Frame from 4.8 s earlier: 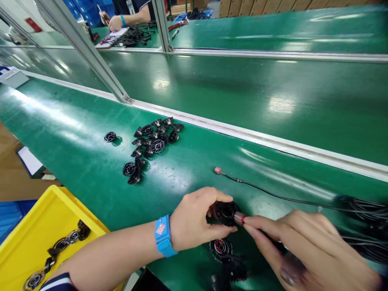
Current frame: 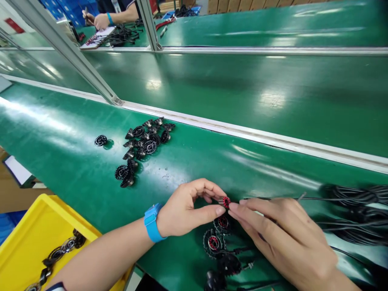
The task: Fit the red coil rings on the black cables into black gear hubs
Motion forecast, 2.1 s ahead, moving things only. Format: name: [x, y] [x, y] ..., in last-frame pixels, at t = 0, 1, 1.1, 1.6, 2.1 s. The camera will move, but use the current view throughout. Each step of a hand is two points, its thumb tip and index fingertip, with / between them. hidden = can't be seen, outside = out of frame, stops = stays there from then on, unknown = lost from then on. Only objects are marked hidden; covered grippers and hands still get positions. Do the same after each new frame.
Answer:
thin metal pick tool: [285, 205] [273, 225] [283, 216] [296, 195] [296, 192]
black cable with red coil ring: [225, 202] [233, 212] [241, 208] [347, 181] [225, 196]
black gear hub: [165, 137] [165, 137] [169, 141] [192, 160] [216, 195]
left hand: [226, 212]/[225, 200] [201, 177]/[195, 159] [182, 153]/[175, 133] [194, 169]/[197, 164] [218, 207]/[228, 177]
right hand: [241, 212]/[234, 207] [243, 214]/[239, 210] [252, 210]/[250, 210] [340, 179]/[324, 195] [237, 199]/[227, 195]

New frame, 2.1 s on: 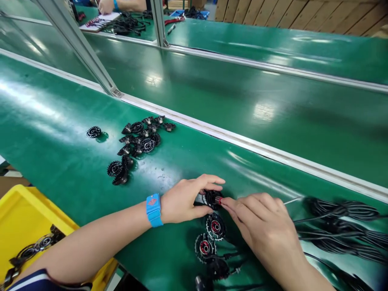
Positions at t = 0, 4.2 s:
black gear hub: [210, 199] [215, 206]
left hand: [213, 211]/[225, 183] outside/[251, 268]
right hand: [231, 205]/[223, 200] outside

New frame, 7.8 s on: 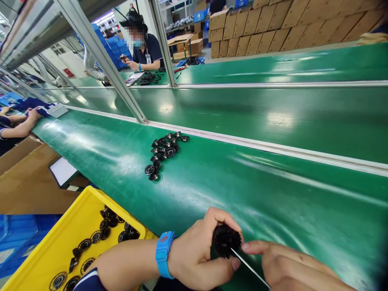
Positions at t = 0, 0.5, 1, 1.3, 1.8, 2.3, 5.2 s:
thin metal pick tool: hidden hidden [244, 252] [242, 250] [247, 258] [243, 255] [238, 260]
black gear hub: [226, 241] [228, 237] [226, 232] [225, 231] [226, 230] [228, 228] [228, 238]
left hand: [236, 272]/[238, 235] [210, 214]/[239, 240] [211, 203]/[240, 240] [211, 204]/[237, 239] [215, 207]/[232, 236] [211, 206]/[230, 229] [211, 211]/[230, 237]

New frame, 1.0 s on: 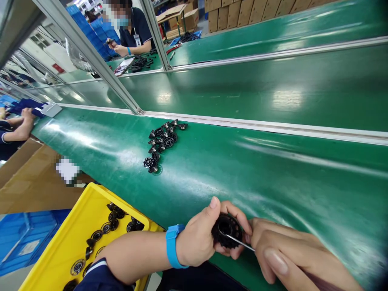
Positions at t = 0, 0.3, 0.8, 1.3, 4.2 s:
thin metal pick tool: [249, 247] [246, 244] [253, 251] [248, 250] [242, 253]
black gear hub: [227, 230] [226, 229] [226, 226] [223, 225] [219, 236]
left hand: [212, 194]/[244, 231] [212, 195]/[241, 230] [217, 198]/[236, 226] [212, 197]/[233, 219] [212, 202]/[234, 228]
right hand: [268, 255]/[270, 281] [263, 252]/[268, 278] [245, 244]/[241, 265] [277, 269]/outside [243, 277]/[226, 247]

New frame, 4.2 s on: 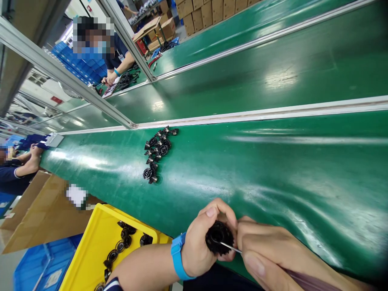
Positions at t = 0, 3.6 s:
left hand: [208, 205]/[233, 227] [216, 205]/[230, 226]
right hand: [245, 279]/[226, 250] outside/[224, 264]

